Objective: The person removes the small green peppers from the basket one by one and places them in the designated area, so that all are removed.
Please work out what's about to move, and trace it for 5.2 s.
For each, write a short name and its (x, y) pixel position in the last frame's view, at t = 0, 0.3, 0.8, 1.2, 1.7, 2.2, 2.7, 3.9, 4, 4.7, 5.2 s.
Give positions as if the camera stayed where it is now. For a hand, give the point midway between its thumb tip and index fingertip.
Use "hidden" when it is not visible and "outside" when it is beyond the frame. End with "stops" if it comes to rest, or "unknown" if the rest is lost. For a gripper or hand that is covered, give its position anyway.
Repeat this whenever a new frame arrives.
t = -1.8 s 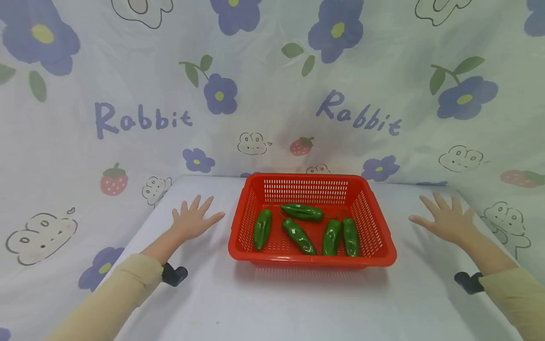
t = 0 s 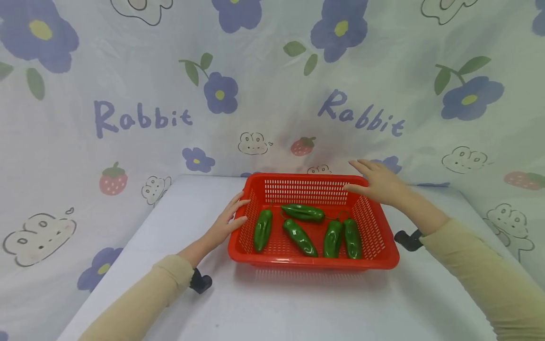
green pepper: (353, 239) (353, 239) (353, 239) (353, 239) (353, 239) (347, 240) (346, 241) (341, 235) (340, 234) (337, 215) (350, 202)
right hand: (340, 175) (326, 175) (323, 189) (324, 196) (324, 205) (323, 214) (327, 230) (327, 221) (326, 218) (326, 198) (340, 184)

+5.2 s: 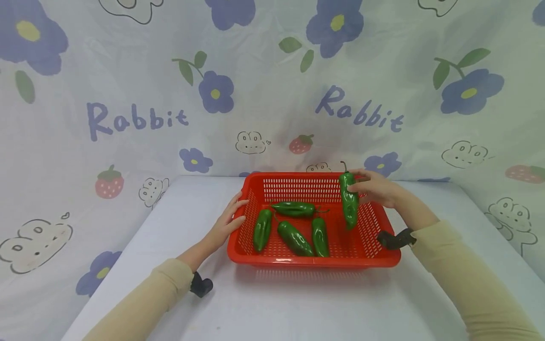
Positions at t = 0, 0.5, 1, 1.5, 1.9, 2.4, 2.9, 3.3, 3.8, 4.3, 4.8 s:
green pepper: (349, 200) (371, 194) (395, 192) (401, 190) (402, 196) (399, 207) (396, 216) stops
right hand: (339, 182) (363, 174) (386, 171) (398, 172) (397, 179) (393, 191) (388, 201) (390, 204) (395, 198) (399, 189) (384, 180)

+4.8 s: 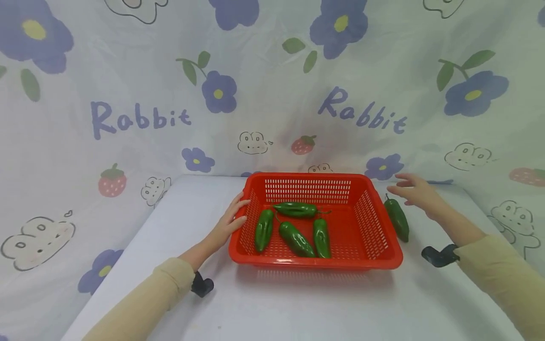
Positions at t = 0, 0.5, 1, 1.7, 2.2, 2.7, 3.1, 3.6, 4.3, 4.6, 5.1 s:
green pepper: (321, 239) (321, 239) (321, 239) (321, 239) (321, 239) (312, 246) (312, 247) (317, 241) (325, 228) (323, 221) (331, 209)
right hand: (387, 182) (363, 179) (339, 183) (317, 197) (307, 224) (303, 233) (299, 237) (305, 230) (314, 212) (313, 203) (320, 189)

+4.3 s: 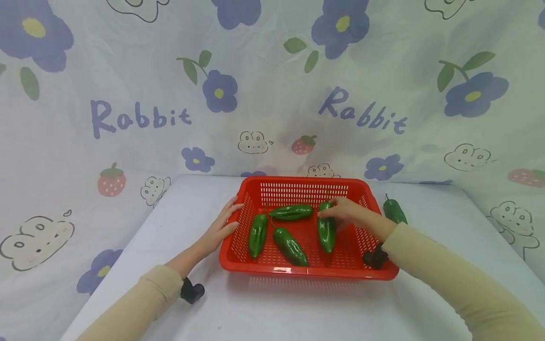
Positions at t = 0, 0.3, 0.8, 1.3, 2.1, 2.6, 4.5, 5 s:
green pepper: (327, 227) (325, 220) (334, 208) (354, 199) (390, 193) (406, 188) (419, 210) (418, 217)
right hand: (315, 212) (314, 203) (321, 189) (342, 180) (381, 170) (400, 166) (414, 194) (412, 200)

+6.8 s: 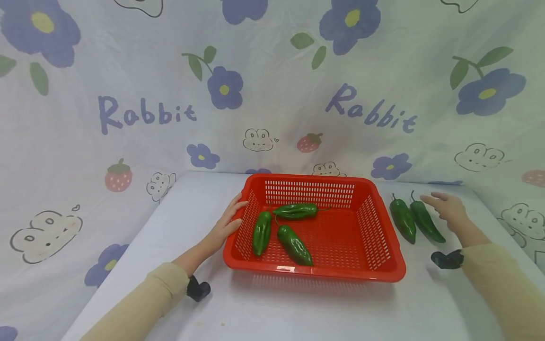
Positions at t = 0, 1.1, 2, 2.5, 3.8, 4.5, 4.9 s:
right hand: (425, 194) (393, 166) (340, 169) (309, 187) (277, 230) (275, 238) (275, 235)

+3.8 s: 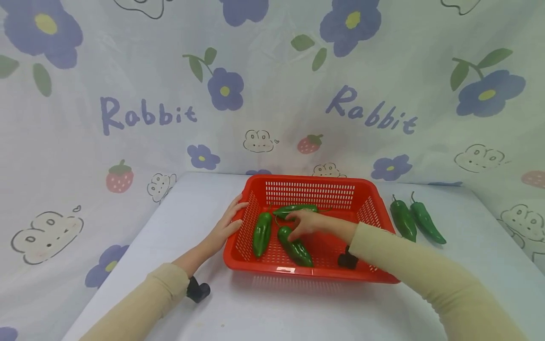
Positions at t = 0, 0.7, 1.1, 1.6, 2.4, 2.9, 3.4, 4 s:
green pepper: (295, 247) (295, 247) (295, 245) (299, 241) (308, 227) (324, 212) (347, 201) (372, 190)
right hand: (278, 231) (275, 238) (275, 236) (278, 229) (288, 213) (307, 196) (332, 182) (361, 168)

